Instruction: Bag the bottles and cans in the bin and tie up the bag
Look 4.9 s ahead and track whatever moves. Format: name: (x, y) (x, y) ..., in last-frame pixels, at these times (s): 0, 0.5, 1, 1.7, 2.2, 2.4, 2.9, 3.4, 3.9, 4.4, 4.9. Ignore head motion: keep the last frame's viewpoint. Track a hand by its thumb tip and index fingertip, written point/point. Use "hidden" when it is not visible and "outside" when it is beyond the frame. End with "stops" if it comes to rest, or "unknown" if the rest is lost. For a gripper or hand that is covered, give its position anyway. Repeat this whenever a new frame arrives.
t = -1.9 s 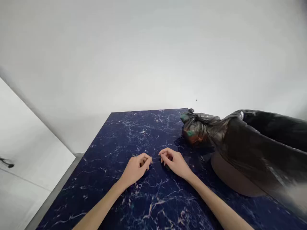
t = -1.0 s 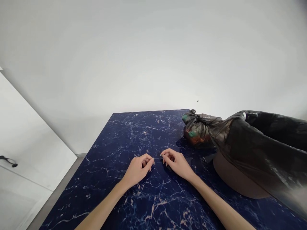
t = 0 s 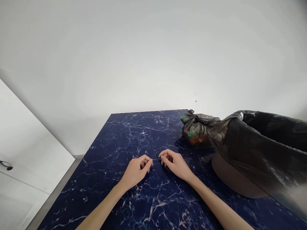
right hand: (161, 156)/(159, 158) (161, 156)/(159, 158) (161, 156)/(159, 158) (161, 156)/(159, 158) (161, 156)/(159, 158) (161, 156)/(159, 157) (161, 156)/(159, 158) (163, 154)/(161, 154) (184, 143)/(186, 140) (193, 143)/(198, 139) (189, 144)/(194, 139)

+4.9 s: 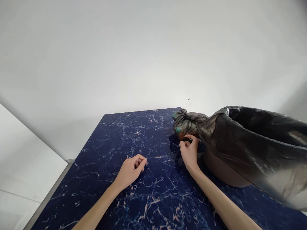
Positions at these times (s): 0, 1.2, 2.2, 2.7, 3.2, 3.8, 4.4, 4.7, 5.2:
small black plastic bag: (188, 125) (184, 129) (177, 126) (173, 126) (173, 126) (168, 128) (165, 128) (165, 130) (162, 136)
right hand: (182, 142)/(186, 137) (171, 147)/(171, 140) (177, 140)/(181, 130) (179, 139)/(182, 129) (178, 139)/(185, 133) (180, 138)/(183, 129) (171, 142)/(169, 131) (166, 148)/(161, 135) (175, 144)/(173, 135)

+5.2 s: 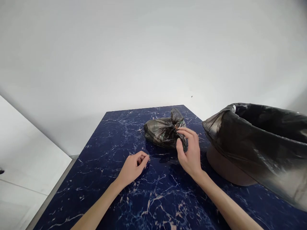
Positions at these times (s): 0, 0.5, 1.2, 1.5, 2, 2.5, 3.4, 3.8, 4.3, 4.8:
small black plastic bag: (166, 132) (155, 139) (156, 145) (155, 147) (151, 148) (144, 147) (142, 148) (145, 148) (145, 152) (151, 154)
left hand: (150, 156)/(149, 163) (144, 155)/(145, 152) (142, 154)/(146, 142) (139, 152)/(144, 145) (132, 148)/(133, 150) (114, 143)/(123, 142) (121, 148)/(122, 143) (131, 151)/(130, 147) (123, 149)/(123, 140) (122, 145)/(128, 145)
right hand: (179, 141)/(177, 132) (161, 156)/(160, 142) (151, 171)/(152, 178) (153, 171)/(157, 185) (158, 161)/(158, 169) (168, 145)/(172, 155) (171, 144)/(169, 157) (171, 144)/(165, 152) (155, 167)/(149, 156) (169, 148)/(174, 137)

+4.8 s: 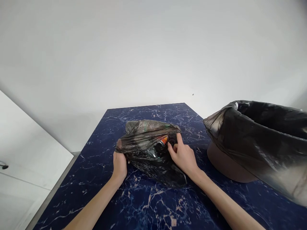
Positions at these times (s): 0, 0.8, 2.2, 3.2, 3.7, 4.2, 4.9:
small black plastic bag: (151, 151) (154, 154) (153, 163) (147, 166) (147, 165) (151, 159) (151, 160)
clear plastic bottle with teal cap: hidden hidden (139, 157) (76, 146) (74, 143) (73, 145) (73, 145)
left hand: (123, 141)/(128, 141) (151, 162)/(157, 163) (144, 163)/(144, 146) (82, 135)/(65, 136) (88, 138)/(61, 140) (142, 177)/(144, 183) (145, 162)/(146, 147)
right hand: (169, 145)/(174, 134) (154, 159)/(158, 162) (155, 157)/(150, 164) (158, 153)/(157, 152) (160, 152)/(159, 151) (163, 150)/(163, 143) (161, 151)/(159, 145)

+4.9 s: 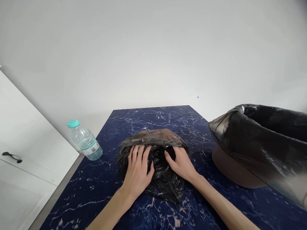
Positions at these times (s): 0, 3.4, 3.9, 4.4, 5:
small black plastic bag: (156, 160) (150, 159) (151, 161) (157, 159) (154, 170)
left hand: (151, 161)/(151, 147) (90, 155)/(47, 150) (142, 205)/(159, 211) (159, 165)/(160, 148) (171, 173)/(164, 144)
right hand: (166, 152)/(164, 146) (169, 150)/(167, 142) (167, 151)/(169, 143) (169, 147)/(170, 145) (179, 140)/(164, 146)

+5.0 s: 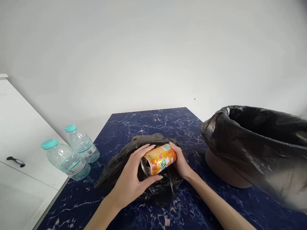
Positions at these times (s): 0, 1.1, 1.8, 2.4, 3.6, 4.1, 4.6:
small black plastic bag: (146, 171) (147, 168) (146, 169) (148, 170) (149, 169) (150, 171) (153, 193)
orange soda can: (159, 160) (105, 151) (104, 155) (101, 155) stops
left hand: (159, 174)/(153, 147) (112, 147)/(98, 140) (111, 150)/(98, 143) (117, 162)/(120, 161) (128, 170)/(131, 163) (133, 174)/(135, 157) (125, 167)/(127, 168)
right hand: (170, 142)/(157, 148) (173, 143)/(167, 143) (171, 144)/(165, 145) (161, 158)/(152, 151) unknown

